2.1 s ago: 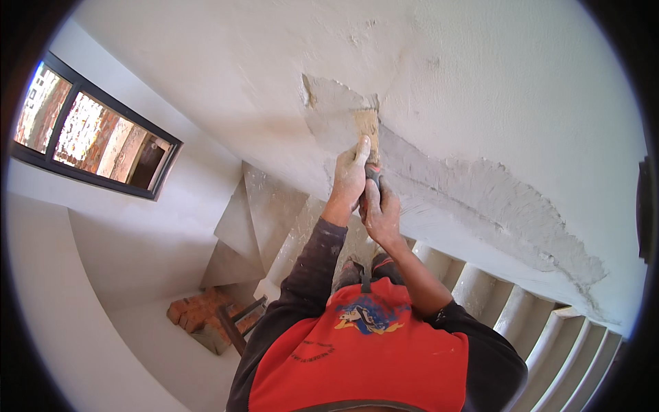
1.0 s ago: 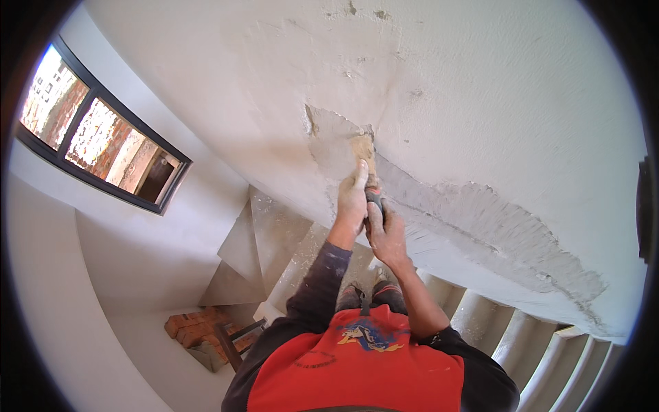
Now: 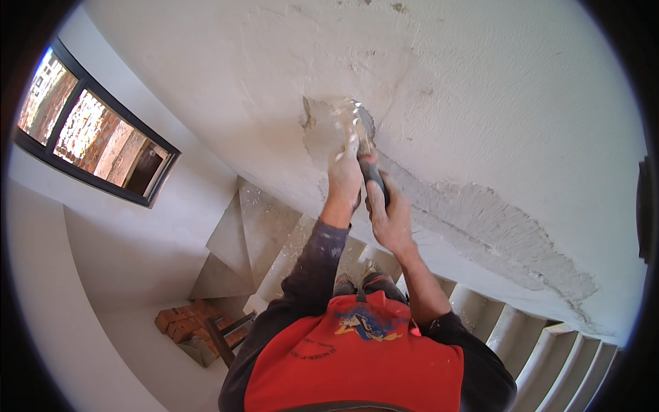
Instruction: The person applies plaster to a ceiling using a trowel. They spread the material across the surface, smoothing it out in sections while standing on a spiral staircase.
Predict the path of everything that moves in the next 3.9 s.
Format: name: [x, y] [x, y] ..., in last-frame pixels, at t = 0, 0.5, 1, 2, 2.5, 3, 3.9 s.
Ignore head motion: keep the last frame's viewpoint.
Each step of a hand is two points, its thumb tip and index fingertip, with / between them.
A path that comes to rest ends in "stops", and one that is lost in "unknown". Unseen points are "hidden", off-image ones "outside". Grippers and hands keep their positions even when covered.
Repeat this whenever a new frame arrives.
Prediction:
metal putty scraper with red and black handle: [366, 152] [368, 161] [349, 139] [364, 160] [354, 168] [348, 155] [346, 173]
left hand: [348, 130]/[368, 148] [347, 133]/[367, 152] [331, 110]/[353, 126] [362, 145]/[368, 155] [353, 156]/[358, 164] [350, 147]/[353, 154] [348, 159]/[353, 166]
right hand: [372, 191]/[373, 178] [370, 192]/[371, 184] [360, 174]/[363, 165] [366, 181]/[365, 167] [351, 188]/[345, 175] [339, 184]/[338, 169] [345, 193]/[334, 187]

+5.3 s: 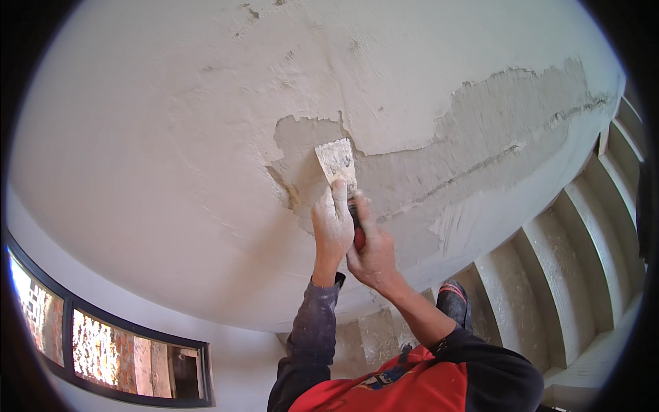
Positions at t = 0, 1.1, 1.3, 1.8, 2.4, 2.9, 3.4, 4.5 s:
metal putty scraper with red and black handle: [346, 190] [352, 168] [351, 153] [356, 156] [344, 150] [347, 151] [356, 152] [363, 159]
left hand: [340, 179]/[352, 191] [341, 154]/[352, 167] [336, 136]/[353, 153] [335, 135]/[357, 163] [325, 132]/[351, 156] [324, 119]/[342, 144] [341, 128]/[357, 154] [348, 128]/[354, 155]
right hand: [348, 234]/[361, 193] [358, 224]/[371, 179] [362, 210]/[374, 162] [371, 211]/[378, 166] [361, 206]/[368, 163] [358, 193]/[362, 149] [365, 202]/[375, 162] [367, 195]/[376, 159]

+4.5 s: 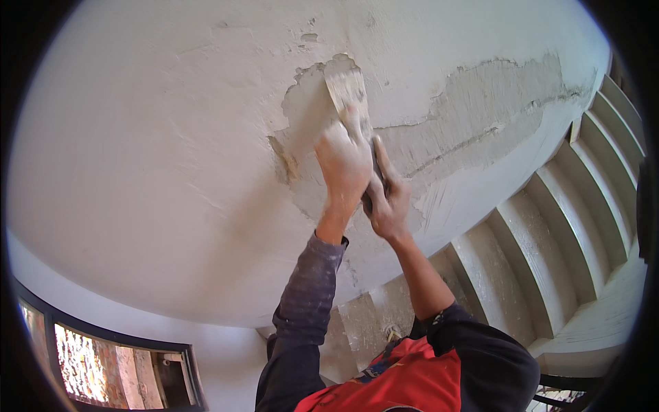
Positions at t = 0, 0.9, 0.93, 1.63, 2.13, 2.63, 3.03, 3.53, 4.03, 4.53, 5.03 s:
metal putty scraper with red and black handle: [360, 132] [354, 129] [357, 131] [355, 104] [368, 88] [354, 49] [366, 78] [420, 308] [387, 301] [414, 278] [398, 126]
left hand: [349, 100]/[350, 129] [346, 106]/[351, 122] [346, 105]/[351, 122] [347, 79]/[354, 120] [347, 57]/[357, 98] [339, 22]/[349, 65] [348, 63]/[372, 71] [356, 384]/[355, 386] [345, 332]/[349, 332] [366, 330]/[365, 336] [382, 122]/[405, 122]
right hand: [366, 166]/[371, 133] [365, 170]/[371, 135] [366, 171]/[372, 136] [373, 151]/[376, 118] [385, 133]/[386, 100] [377, 94]/[378, 64] [391, 133]/[387, 90] [425, 321]/[426, 306] [397, 309]/[397, 300] [425, 288]/[417, 276] [441, 137]/[413, 129]

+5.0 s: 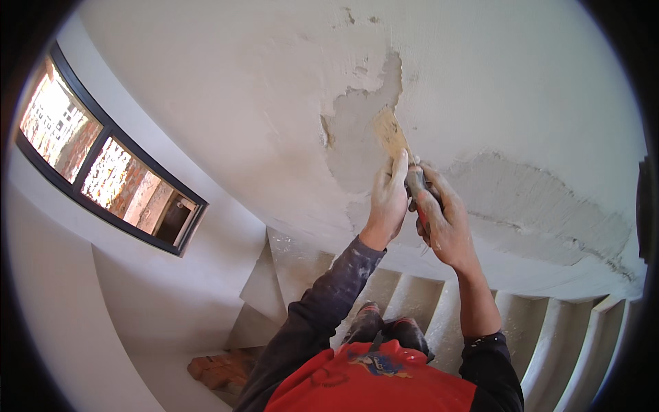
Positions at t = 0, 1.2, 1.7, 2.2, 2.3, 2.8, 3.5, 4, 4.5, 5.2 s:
metal putty scraper with red and black handle: [407, 165] [401, 110] [405, 106] [400, 101] [398, 100] [379, 94] [404, 108] [395, 110] [394, 98] [385, 84]
left hand: [397, 154]/[421, 165] [382, 101]/[418, 107] [393, 96]/[420, 102] [375, 84]/[402, 91] [372, 86]/[400, 93] [355, 79]/[387, 87] [381, 86]/[408, 107] [378, 89]/[406, 116] [376, 73]/[397, 99] [355, 63]/[390, 81]
right hand: [423, 195]/[419, 174] [418, 131]/[415, 131] [433, 135]/[430, 126] [417, 120]/[415, 123] [422, 122]/[418, 132] [398, 114]/[400, 121] [419, 135]/[417, 135] [408, 140]/[401, 128] [405, 134]/[402, 119] [405, 110]/[403, 102]

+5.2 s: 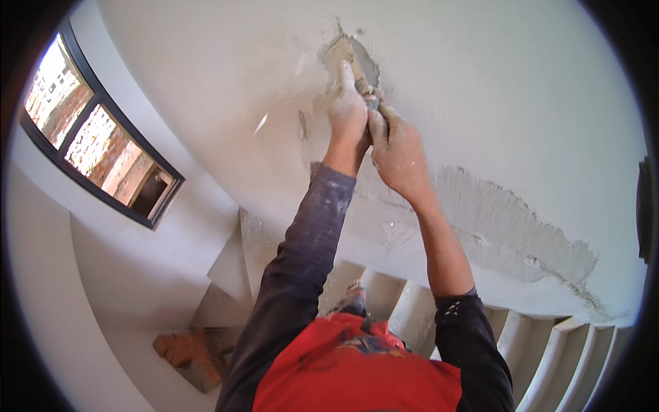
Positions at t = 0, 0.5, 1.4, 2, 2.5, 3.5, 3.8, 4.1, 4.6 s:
metal putty scraper with red and black handle: [364, 90] [354, 79] [389, 267] [374, 264] [357, 298] [356, 284] [353, 216] [367, 169] [371, 143]
left hand: [339, 66]/[369, 87] [328, 62]/[356, 80] [318, 331]/[316, 335] [343, 331]/[343, 329] [324, 344]/[327, 347] [301, 327]/[305, 329] [328, 232]/[341, 234] [364, 156]/[380, 165] [361, 129]/[380, 136]
right hand: [376, 116]/[378, 108] [359, 100]/[362, 99] [397, 275]/[391, 275] [384, 271]/[379, 267] [364, 303]/[358, 293] [362, 296]/[360, 280] [362, 243]/[364, 209] [368, 199]/[373, 165] [378, 166]/[376, 142]

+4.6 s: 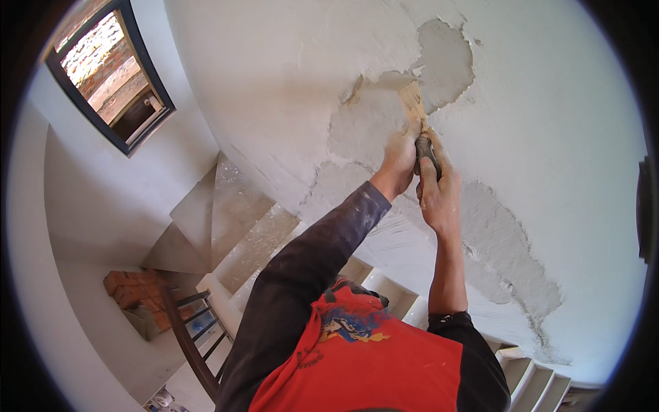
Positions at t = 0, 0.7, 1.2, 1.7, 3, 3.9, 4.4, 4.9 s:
metal putty scraper with red and black handle: [421, 134] [428, 125] [428, 119] [429, 103] [394, 187] [359, 264] [347, 270] [345, 261]
left hand: [414, 117]/[428, 130] [421, 108]/[439, 125] [413, 96]/[432, 112] [410, 76]/[431, 94] [390, 172]/[403, 187] [292, 334]/[289, 337] [282, 315]/[281, 316] [289, 301]/[289, 295]
right hand: [426, 159]/[427, 135] [435, 157]/[452, 123] [429, 145]/[448, 112] [435, 130]/[453, 98] [398, 212]/[404, 183] [368, 272]/[364, 257] [354, 277]/[351, 262] [353, 271]/[350, 256]

